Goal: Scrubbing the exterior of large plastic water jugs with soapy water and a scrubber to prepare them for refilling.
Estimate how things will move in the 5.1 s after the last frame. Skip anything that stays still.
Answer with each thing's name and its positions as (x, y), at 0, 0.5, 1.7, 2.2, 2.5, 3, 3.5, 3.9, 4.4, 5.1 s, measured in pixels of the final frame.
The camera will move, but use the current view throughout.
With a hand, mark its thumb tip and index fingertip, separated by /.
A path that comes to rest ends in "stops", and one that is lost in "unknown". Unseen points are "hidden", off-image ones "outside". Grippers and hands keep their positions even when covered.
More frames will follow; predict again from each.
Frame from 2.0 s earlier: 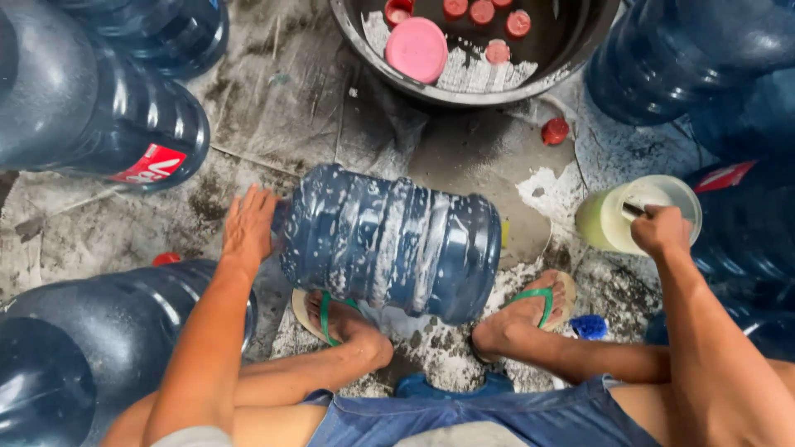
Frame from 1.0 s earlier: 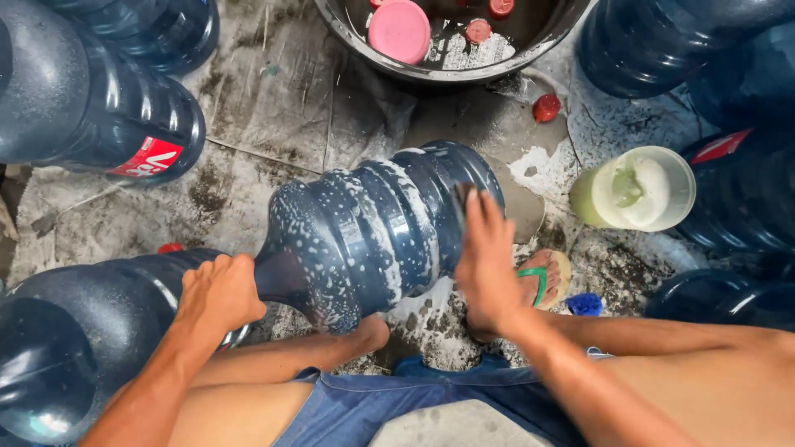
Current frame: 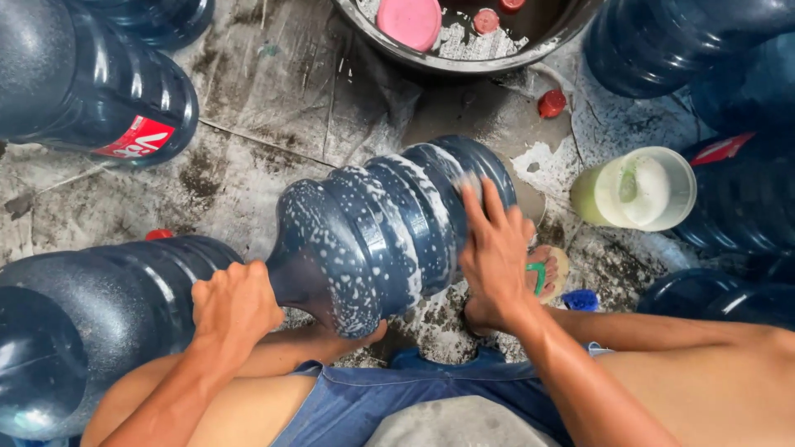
soapy blue water jug: (385, 233) (380, 222) (387, 234) (388, 213) (376, 211) (384, 218) (378, 222) (380, 223) (398, 245) (393, 185)
small dark scrub brush: (470, 189) (484, 237) (406, 136) (468, 256) (455, 276) (461, 261) (647, 177) (627, 164) (451, 156) (585, 206)
left hand: (263, 296)/(251, 291) (266, 300)/(246, 290) (274, 299)/(257, 285) (278, 327)/(273, 320) (265, 302)/(249, 281) (262, 291)/(251, 258) (242, 293)/(246, 267) (242, 279)/(240, 255) (248, 253)/(257, 260) (269, 277)/(261, 267)
right hand: (473, 223)/(463, 184) (474, 258)/(492, 224) (425, 150)/(410, 134) (480, 259)/(490, 232) (479, 259)/(483, 244) (460, 281)/(459, 274) (647, 198)/(665, 197) (631, 178)/(640, 156) (460, 161)/(464, 160) (590, 217)/(602, 203)

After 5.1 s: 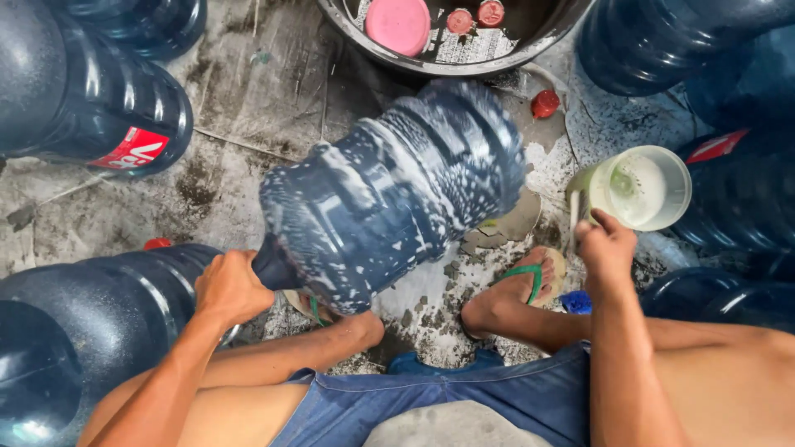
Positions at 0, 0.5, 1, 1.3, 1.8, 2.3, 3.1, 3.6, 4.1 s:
soapy blue water jug: (388, 196) (491, 186) (428, 202) (430, 220) (430, 189) (417, 158) (435, 167) (429, 166) (422, 169)
small dark scrub brush: (579, 214) (642, 97) (542, 91) (548, 92) (619, 194) (565, 180) (470, 232) (565, 199) (511, 272)
left hand: (265, 290)/(257, 280) (309, 252)/(303, 244) (321, 223)/(312, 221) (403, 213)/(385, 128) (415, 168)/(390, 91) (399, 134)/(367, 62) (437, 174)/(379, 74) (430, 173)/(373, 76) (418, 175)/(366, 80)
right hand: (585, 224)/(596, 210) (655, 127)/(640, 110) (567, 119)/(560, 78) (570, 136)/(566, 74) (625, 205)/(616, 201) (604, 183)/(609, 184) (458, 308)/(489, 226) (549, 247)/(588, 195) (506, 281)/(523, 267)

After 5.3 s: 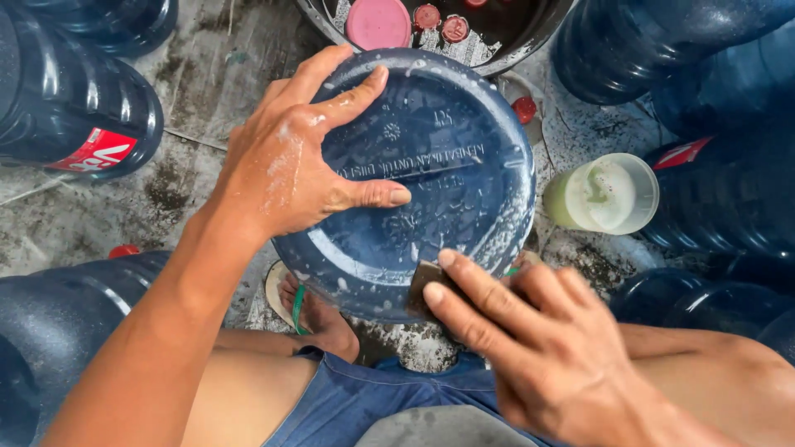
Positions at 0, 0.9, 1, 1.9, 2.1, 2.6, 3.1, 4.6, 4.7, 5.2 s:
soapy blue water jug: (400, 186) (437, 186) (440, 195) (433, 191) (423, 194) (401, 173) (366, 158) (357, 165) (361, 167) (364, 170)
small dark scrub brush: (429, 288) (448, 192) (397, 246) (418, 107) (449, 120) (525, 195) (503, 176) (404, 262) (459, 186) (404, 250)
left hand: (400, 201)/(388, 82) (395, 123)/(408, 90) (397, 122)/(414, 102) (377, 130)/(394, 78) (370, 143)/(378, 79) (387, 161)/(339, 55) (399, 185)/(393, 96) (397, 192)/(411, 138) (401, 195)/(421, 142) (406, 199)/(427, 145)
right hand: (494, 362)/(435, 285) (455, 296)/(455, 173) (453, 308)/(404, 234) (467, 167)/(415, 93) (530, 159)/(444, 109) (487, 300)/(544, 184) (488, 212)/(526, 158) (451, 293)/(412, 264) (491, 243)/(465, 168) (455, 302)/(411, 242)

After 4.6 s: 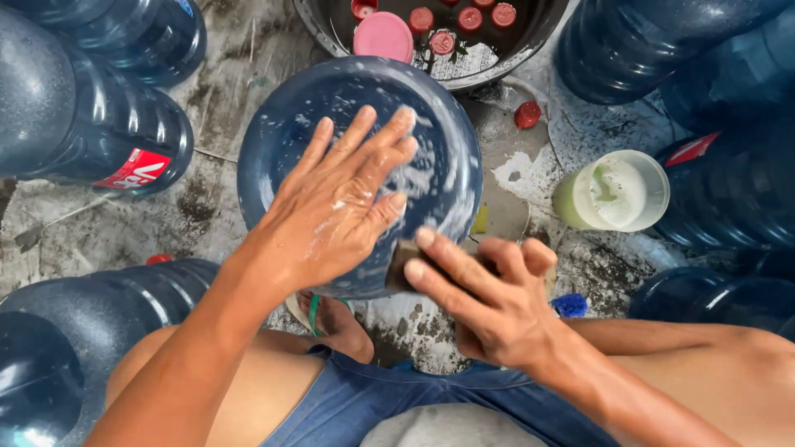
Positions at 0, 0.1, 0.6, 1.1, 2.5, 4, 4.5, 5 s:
small dark scrub brush: (406, 264) (454, 192) (404, 253) (491, 193) (413, 257) (476, 251) (474, 239) (467, 249)
left hand: (397, 199)/(409, 150) (401, 202)/(418, 153) (405, 205)/(422, 155) (401, 191)/(393, 118) (398, 212)/(424, 160) (408, 191)/(417, 136) (399, 188)/(408, 135) (394, 189)/(410, 139)
right hand: (452, 293)/(412, 266) (487, 245)/(457, 175) (455, 300)/(409, 244) (493, 228)/(504, 183) (455, 307)/(416, 253) (469, 264)/(488, 250) (476, 263)/(490, 240) (457, 269)/(483, 251)

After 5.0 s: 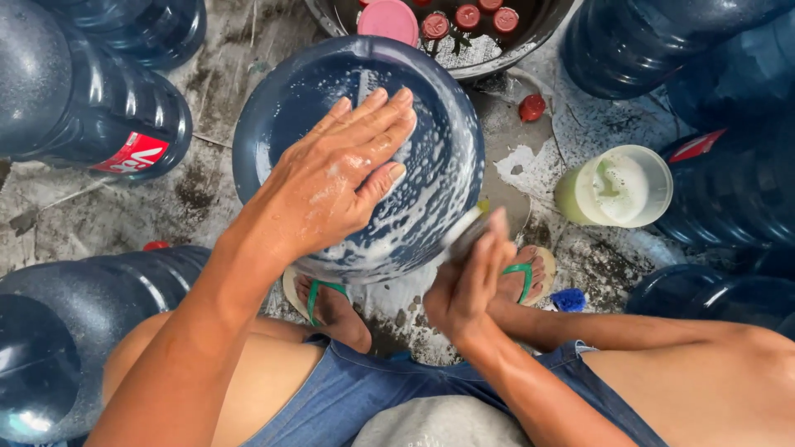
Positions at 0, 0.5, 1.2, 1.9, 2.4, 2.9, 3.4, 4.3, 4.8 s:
soapy blue water jug: (359, 159) (361, 166) (366, 186) (353, 162) (340, 157) (342, 162) (354, 174) (360, 200) (347, 211)
small dark scrub brush: (467, 233) (448, 187) (476, 160) (468, 236) (383, 289) (481, 200) (437, 246) (423, 149) (326, 239)
left hand: (393, 169)/(411, 117) (393, 201)/(427, 157) (396, 191)/(415, 129) (388, 155)/(401, 102) (375, 146)/(379, 88) (373, 152)/(383, 96) (394, 178)/(417, 134) (355, 167)/(375, 110) (248, 133)/(298, 46)
right hand: (457, 254)/(484, 235) (487, 214)/(452, 171) (521, 215)/(478, 152) (486, 250)/(495, 238) (391, 300)/(386, 298) (476, 222)/(493, 199) (455, 272)/(436, 251) (479, 212)/(421, 143) (400, 265)/(316, 226)

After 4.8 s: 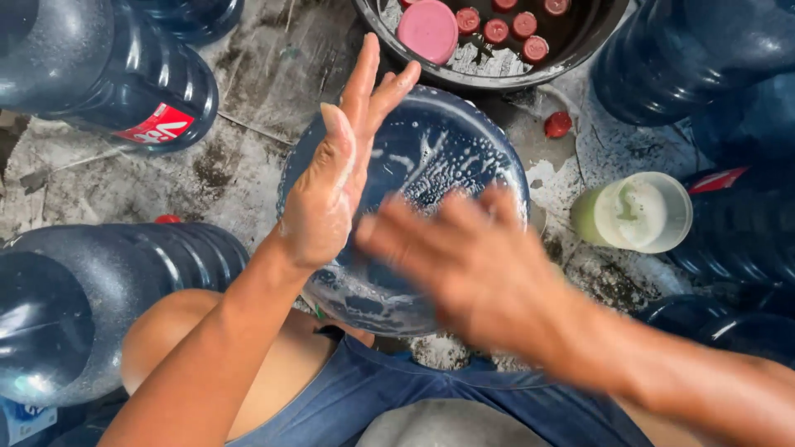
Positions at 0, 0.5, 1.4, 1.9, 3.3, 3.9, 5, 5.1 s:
soapy blue water jug: (405, 211) (404, 198) (450, 207) (414, 195) (359, 172) (364, 177) (373, 202) (372, 199)
small dark scrub brush: (368, 236) (403, 165) (454, 110) (445, 227) (437, 271) (415, 262) (464, 256) (502, 192)
left hand: (329, 121)/(378, 40) (325, 107)/(375, 36) (385, 199)/(392, 134) (322, 178)/(341, 114) (418, 190)/(436, 134) (417, 193)/(431, 122) (412, 237)/(446, 213) (413, 233)/(446, 209)
right hand: (436, 270)/(362, 222) (463, 223)/(395, 151) (502, 158)/(452, 97) (488, 296)/(445, 216) (457, 282)/(446, 266) (454, 285)/(415, 253) (488, 272)/(464, 269) (509, 233)/(509, 177)

